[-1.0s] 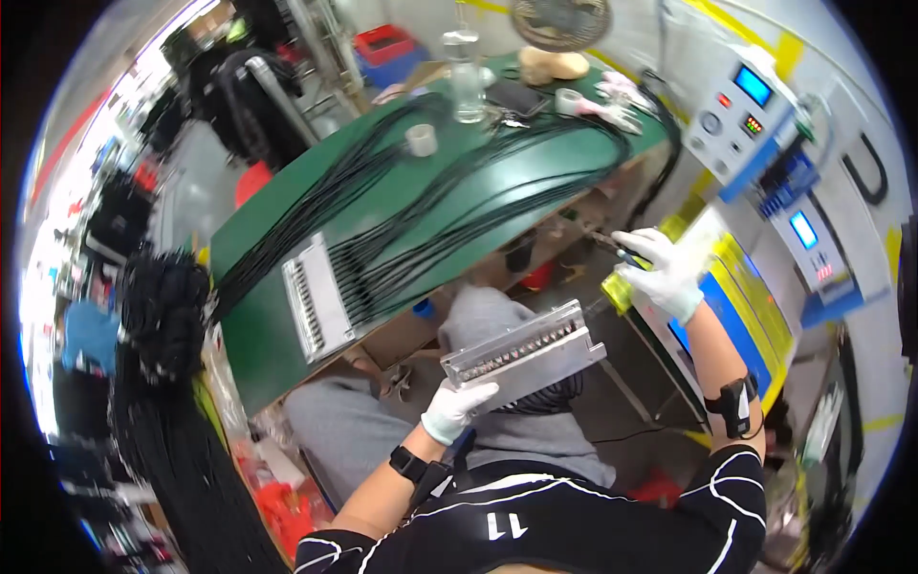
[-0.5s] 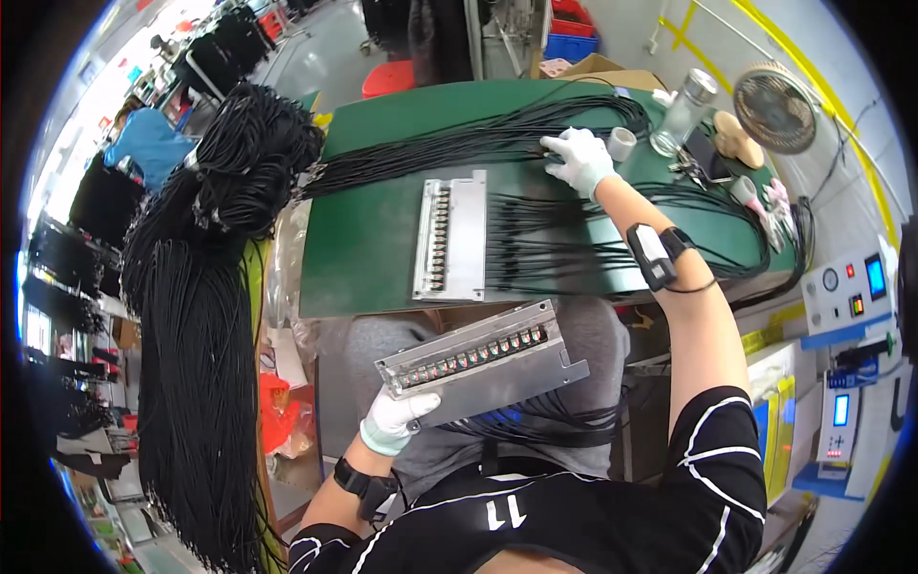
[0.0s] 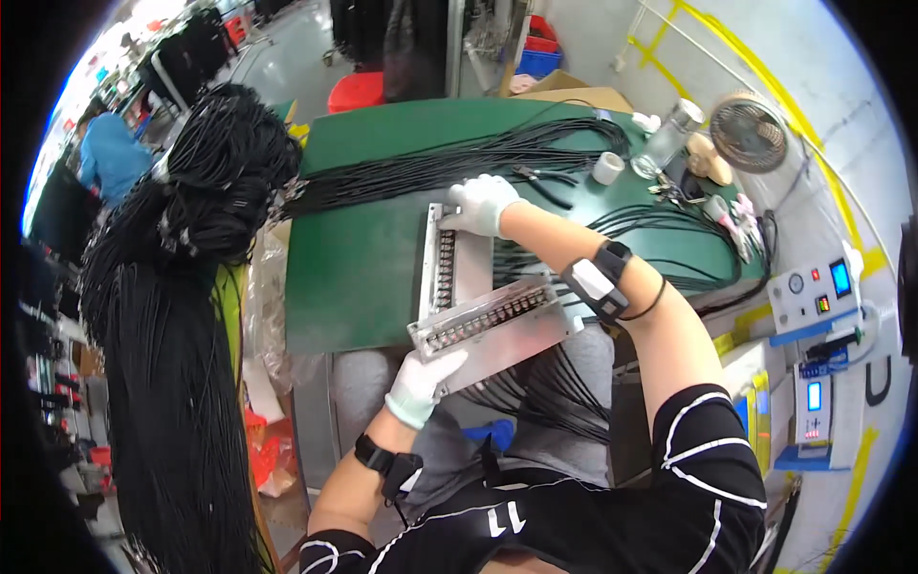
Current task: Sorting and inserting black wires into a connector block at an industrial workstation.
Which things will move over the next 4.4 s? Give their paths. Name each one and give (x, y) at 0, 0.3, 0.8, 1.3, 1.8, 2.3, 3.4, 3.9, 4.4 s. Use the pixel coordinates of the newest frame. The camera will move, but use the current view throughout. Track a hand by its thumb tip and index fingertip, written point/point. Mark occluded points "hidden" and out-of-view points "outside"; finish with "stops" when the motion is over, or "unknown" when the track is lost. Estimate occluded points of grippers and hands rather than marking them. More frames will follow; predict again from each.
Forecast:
metal connector block with black wires: (495, 331) (489, 345) (500, 252) (437, 205) (445, 219) (433, 215) (473, 217) (437, 208) (455, 195)
metal connector block with black wires: (456, 261) (509, 269) (856, 333) (781, 464) (743, 448) stops
left hand: (465, 355)/(472, 328) (450, 369)/(458, 336) (445, 262)/(467, 246) (397, 220)/(409, 197) (393, 230)/(408, 211) (385, 238)/(402, 207) (422, 222)/(420, 205) (393, 212)/(398, 200) (387, 230)/(396, 207)
right hand: (453, 219)/(472, 202) (498, 235)/(510, 223) (874, 393)/(868, 372) (788, 503)/(785, 489) (758, 471)/(750, 471) (755, 467)/(747, 468) (726, 499)/(730, 496) (725, 501)/(731, 499) (684, 518)/(711, 512)

